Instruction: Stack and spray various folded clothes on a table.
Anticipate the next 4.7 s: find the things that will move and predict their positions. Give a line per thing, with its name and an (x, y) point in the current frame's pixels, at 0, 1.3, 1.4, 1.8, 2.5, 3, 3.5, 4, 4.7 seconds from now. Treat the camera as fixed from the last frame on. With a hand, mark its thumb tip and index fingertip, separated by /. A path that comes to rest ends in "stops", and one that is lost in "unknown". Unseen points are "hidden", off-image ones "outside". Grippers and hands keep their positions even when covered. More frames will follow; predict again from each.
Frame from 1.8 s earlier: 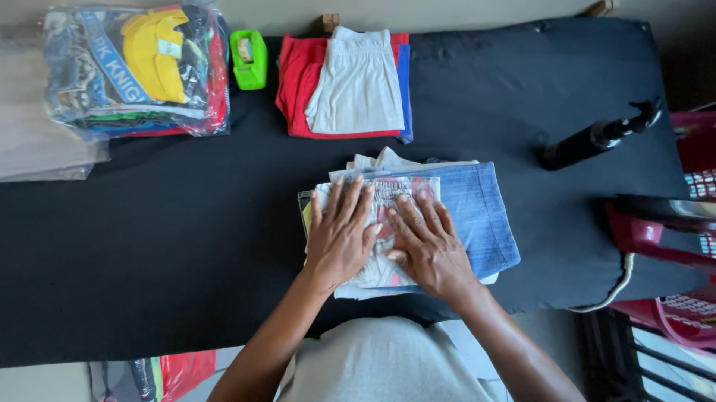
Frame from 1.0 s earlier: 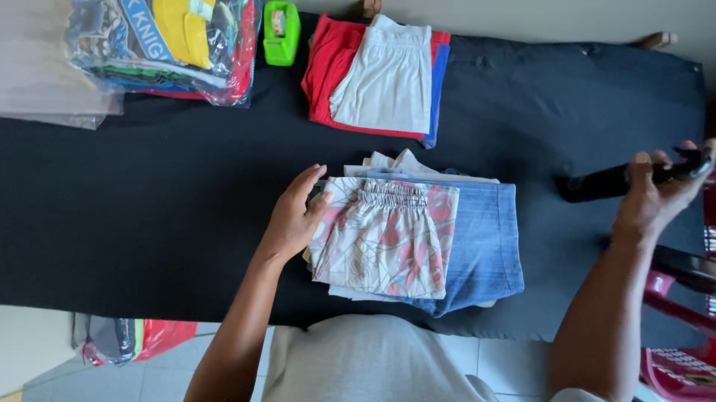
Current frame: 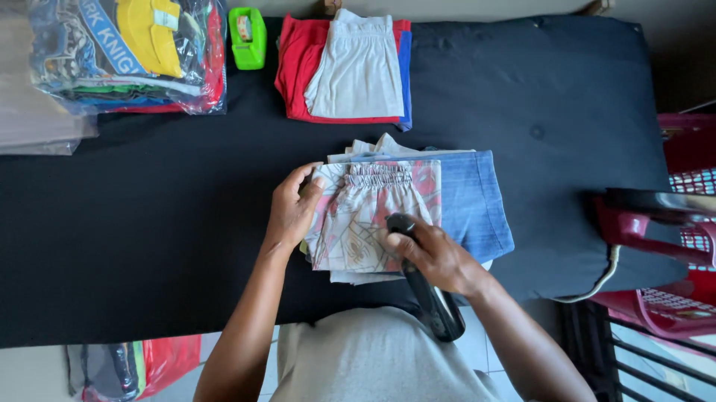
black spray bottle: (425, 279) (422, 322) (415, 310) (435, 269) (485, 307) (599, 202) (585, 163) (595, 152) (595, 152)
left hand: (323, 180)/(320, 165) (315, 178)/(322, 175) (316, 179)/(321, 175) (316, 180)/(323, 177) (334, 183)/(332, 164) (355, 203)/(348, 173) (428, 251)/(424, 200) (422, 243)/(418, 194) (310, 123)/(317, 105)
right hand: (392, 237)/(389, 230) (377, 289)/(373, 269) (369, 271)/(367, 257) (410, 213)/(405, 225) (456, 259)/(442, 256) (609, 174)/(622, 159) (611, 161)/(645, 143) (589, 177)/(653, 162) (382, 133)/(381, 111)

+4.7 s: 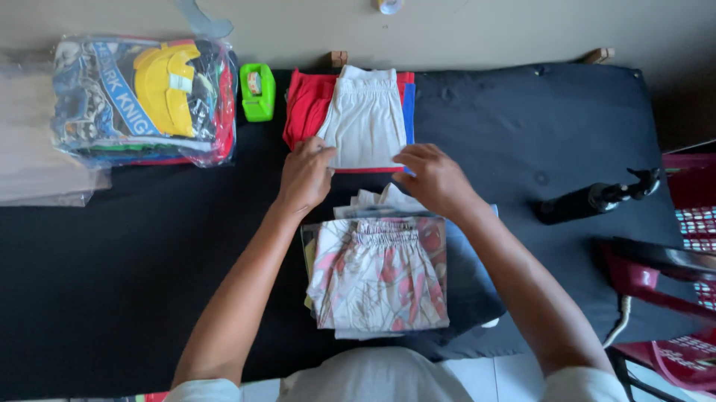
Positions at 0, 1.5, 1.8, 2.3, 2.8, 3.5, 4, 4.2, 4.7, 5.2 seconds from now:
folded white shorts: (365, 121) (541, 206) (479, 276) (484, 273) (517, 271) (608, 281) (516, 308) (505, 299) (471, 281) (475, 281)
left hand: (326, 168)/(334, 151) (450, 213)/(441, 201) (438, 339)/(436, 319) (415, 312)/(401, 275) (446, 301)/(492, 309) (609, 277)/(618, 232) (439, 283)/(433, 228) (421, 284)/(412, 231) (411, 301)/(400, 240) (444, 285)/(433, 242)
right hand: (397, 179)/(396, 159) (580, 222)/(565, 215) (515, 314)/(500, 290) (517, 267)/(517, 251) (544, 264)/(552, 238) (598, 304)/(576, 269) (581, 294)/(520, 243) (521, 285)/(512, 223) (495, 257)/(499, 217) (491, 265)/(497, 229)

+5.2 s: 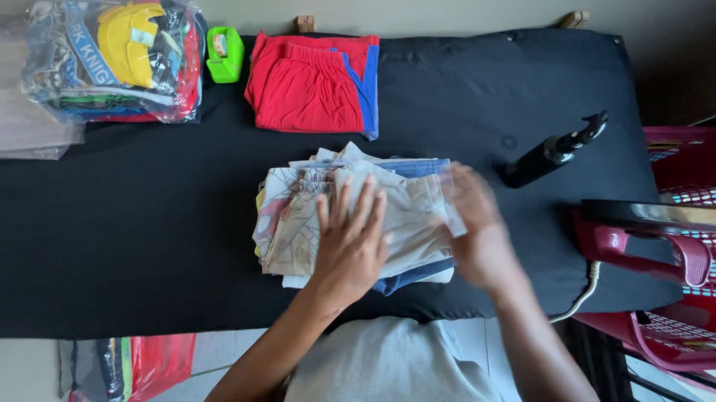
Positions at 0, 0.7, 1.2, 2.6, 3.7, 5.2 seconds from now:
black spray bottle: (550, 153) (550, 153) (551, 163) (429, 295) (399, 277) (418, 262)
left hand: (390, 235)/(379, 192) (390, 265)/(365, 190) (346, 268)/(318, 204) (344, 205)/(351, 175) (319, 203)/(322, 179) (266, 181)/(292, 188)
right hand: (436, 216)/(440, 178) (506, 205)/(548, 174) (579, 152)/(617, 121) (454, 233)/(451, 217) (390, 217)/(392, 195) (431, 219)/(437, 189)

